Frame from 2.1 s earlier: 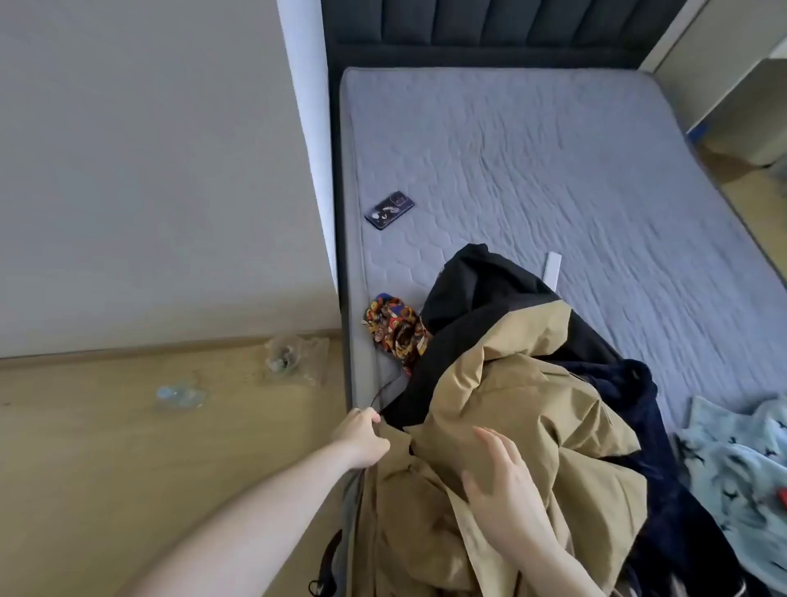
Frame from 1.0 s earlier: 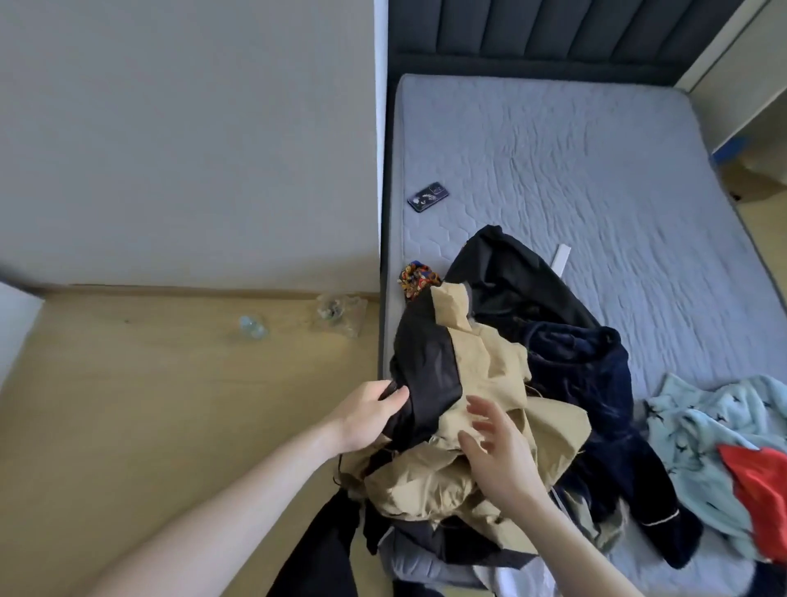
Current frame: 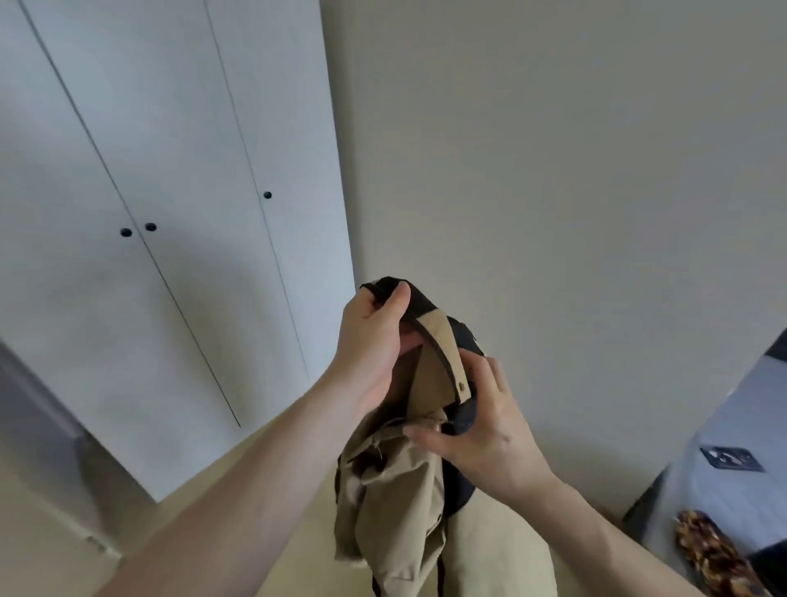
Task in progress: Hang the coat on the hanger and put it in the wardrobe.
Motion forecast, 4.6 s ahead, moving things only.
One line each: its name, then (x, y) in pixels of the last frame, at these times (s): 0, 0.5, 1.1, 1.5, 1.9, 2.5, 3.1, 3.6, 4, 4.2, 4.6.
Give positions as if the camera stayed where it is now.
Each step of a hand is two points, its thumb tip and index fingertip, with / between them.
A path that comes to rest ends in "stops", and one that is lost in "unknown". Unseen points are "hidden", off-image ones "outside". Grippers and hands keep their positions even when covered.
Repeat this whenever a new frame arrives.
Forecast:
tan and black coat: (418, 468) (247, 359) (219, 280) (216, 268) (213, 253) (203, 266) (194, 285) (190, 298) (223, 307) (253, 308) (309, 300)
white wardrobe door: (80, 295) (80, 295) (80, 295) (80, 295) (80, 295) outside (17, 203) outside outside outside outside
white wardrobe door: (172, 197) (172, 197) (172, 197) (172, 197) (172, 197) (172, 197) (143, 147) (159, 163) (190, 158) (211, 156) (258, 164)
left hand: (404, 287)/(412, 297) (255, 224)/(257, 226) (151, 183)/(156, 184) (147, 237)/(147, 248) (126, 238)/(116, 225) (121, 237)/(127, 229) (104, 265)/(117, 257) (67, 295)/(72, 289) (46, 324)/(31, 320) (48, 326)/outside (61, 328)/outside
right hand: (409, 431)/(443, 353) (269, 349)/(307, 336) (272, 250)/(267, 258) (207, 208)/(210, 211) (191, 222)/(195, 225) (186, 232)/(180, 214) (161, 235)/(141, 219) (162, 242)/(149, 227) (202, 249)/(182, 235) (226, 250)/(208, 235) (280, 243)/(274, 227)

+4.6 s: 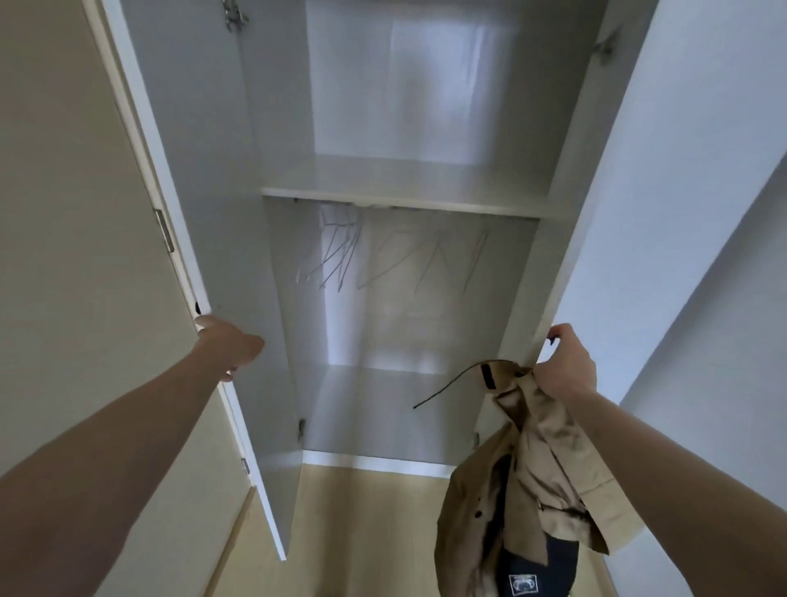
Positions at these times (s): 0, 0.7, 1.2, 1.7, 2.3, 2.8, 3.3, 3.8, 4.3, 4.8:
tan and black coat: (529, 492) (614, 531) (555, 491) (482, 463) (445, 379) (371, 323) (367, 310) (389, 305) (398, 300) (400, 302)
white wardrobe door: (215, 246) (246, 244) stops
white wardrobe door: (584, 234) (622, 247) (626, 260) stops
left hand: (252, 346)/(200, 325) (462, 378)/(467, 338) (531, 382)/(542, 367) (462, 338)/(472, 322) (396, 319)/(400, 323) (393, 282)/(387, 272) (380, 283)/(380, 275) (381, 277)/(379, 275) (390, 272)/(388, 270) (395, 271)/(393, 269)
right hand: (541, 369)/(548, 341) (620, 404)/(618, 367) (562, 357)/(565, 334) (497, 338)/(493, 326) (455, 291)/(457, 282) (432, 320)/(439, 325) (468, 276)/(479, 278) (475, 274)/(476, 273) (475, 269)/(471, 273) (461, 262)/(457, 266)

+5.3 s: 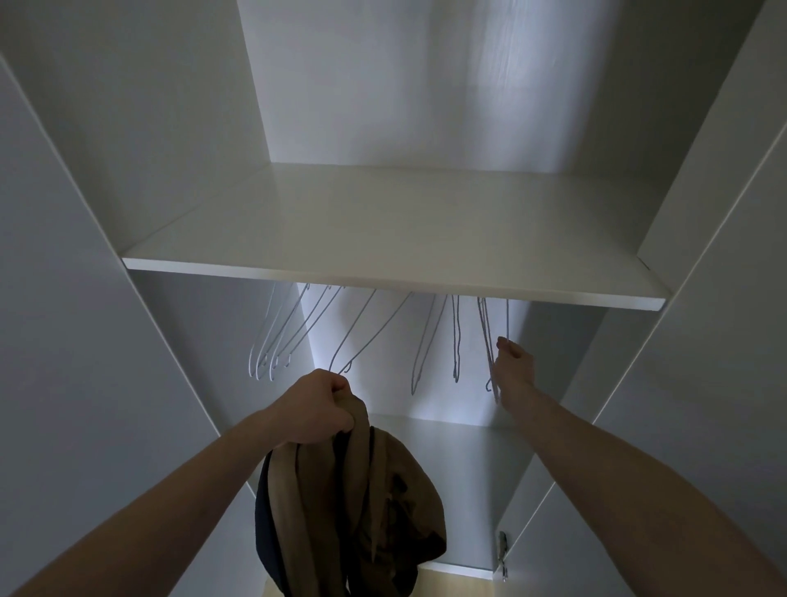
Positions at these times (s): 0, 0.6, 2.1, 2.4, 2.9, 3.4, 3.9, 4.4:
tan and black coat: (347, 505) (315, 534) outside outside outside outside outside outside
white wire hanger: (502, 345) (529, 360) outside outside outside outside outside outside
left hand: (340, 421)/(338, 417) (321, 437)/(308, 435) (241, 424)/(197, 441) (256, 416)/(223, 428) (189, 462)/(167, 438) outside (204, 438)/(159, 453) (116, 406)/(130, 396)
right hand: (504, 347)/(498, 341) (530, 384)/(522, 378) outside outside outside outside outside outside/(382, 558)

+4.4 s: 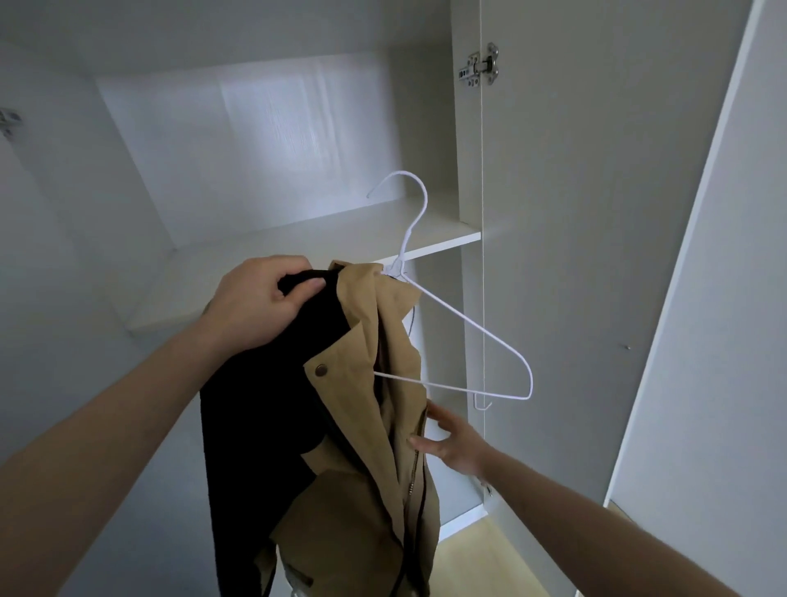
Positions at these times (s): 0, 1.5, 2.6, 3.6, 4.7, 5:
tan and black coat: (326, 431) (373, 425) (352, 425) (449, 453) (484, 414) (494, 397)
white wire hanger: (412, 326) (335, 280) (350, 304) (442, 335) (486, 302) (499, 292)
left hand: (318, 277)/(305, 291) (286, 318)/(296, 323) (288, 330)/(295, 335) (403, 361)/(398, 377) (382, 302)/(376, 303) (404, 329)/(406, 312)
right hand: (404, 441)/(415, 403) (321, 383)/(345, 384) (426, 340)/(427, 357) (505, 399)/(503, 419) (513, 374)/(502, 378) (529, 366)/(517, 371)

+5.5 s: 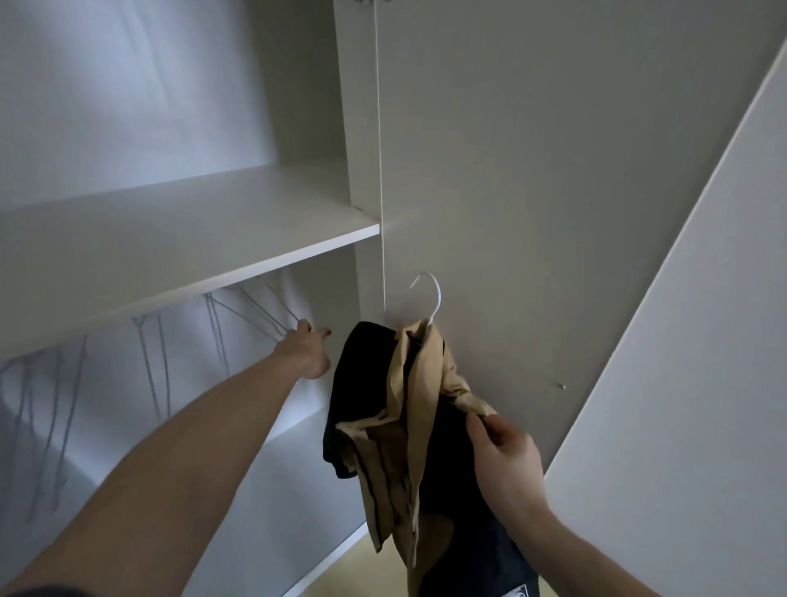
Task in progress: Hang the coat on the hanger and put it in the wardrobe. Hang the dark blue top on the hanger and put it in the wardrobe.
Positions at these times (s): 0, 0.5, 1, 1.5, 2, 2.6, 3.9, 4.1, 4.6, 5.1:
tan and black coat: (430, 462) (390, 406) (353, 377) (338, 367) (336, 365) (337, 362) (316, 387) (316, 387) (316, 387) hidden
white wire hanger: (433, 314) (366, 282) hidden hidden hidden hidden (294, 278) (294, 278) hidden hidden
beige wire hanger: (285, 305) (270, 319) (249, 327) (250, 330) (248, 327) (265, 321) outside outside hidden hidden
left hand: (320, 358)/(327, 328) (303, 353)/(292, 336) (260, 377)/(250, 357) (269, 375)/(255, 353) (267, 373)/(259, 348) (274, 362)/(276, 334) outside outside unknown
right hand: (471, 414)/(458, 422) (410, 364)/(400, 376) (355, 310)/(350, 310) (330, 286)/(327, 296) (328, 300)/(327, 303) (340, 327)/(338, 317) outside outside unknown

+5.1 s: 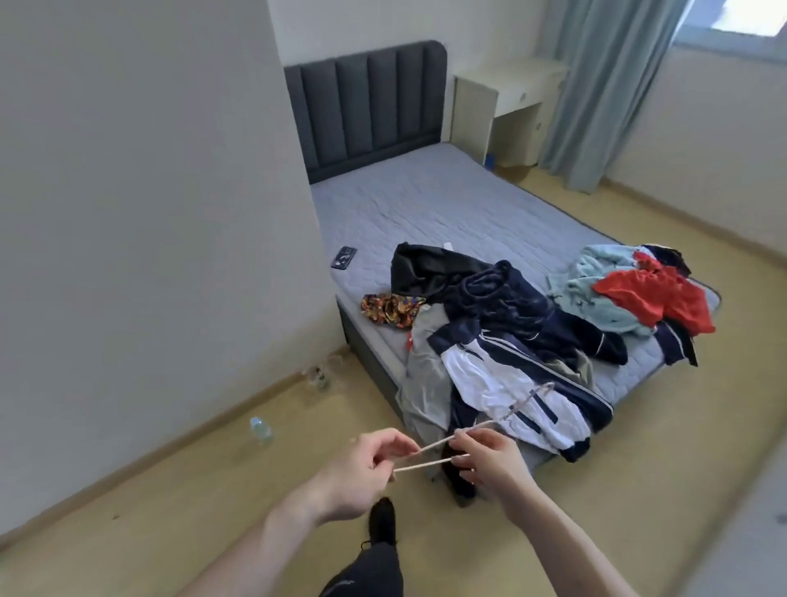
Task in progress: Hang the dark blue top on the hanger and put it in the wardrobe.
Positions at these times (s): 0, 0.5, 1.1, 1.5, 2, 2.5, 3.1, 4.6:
beige wire hanger: (473, 437) (537, 367) (558, 314) (569, 280) (567, 291) (610, 233) (597, 168) (439, 312)
dark blue velvet top: (510, 302) (510, 302) (510, 302) (510, 301) (502, 312) (546, 270) (513, 233) (398, 445)
left hand: (389, 459)/(419, 454) (446, 352)/(460, 350) (463, 301)/(468, 300) (491, 281)/(488, 275) (485, 286)/(480, 288) (548, 198)/(559, 189) (552, 114)/(586, 86) (338, 408)/(348, 402)
right hand: (457, 436)/(453, 444) (530, 380)/(529, 377) (575, 333)/(566, 326) (582, 296)/(580, 297) (580, 310)/(580, 306) (616, 251)/(622, 251) (593, 175)/(590, 197) (473, 340)/(476, 342)

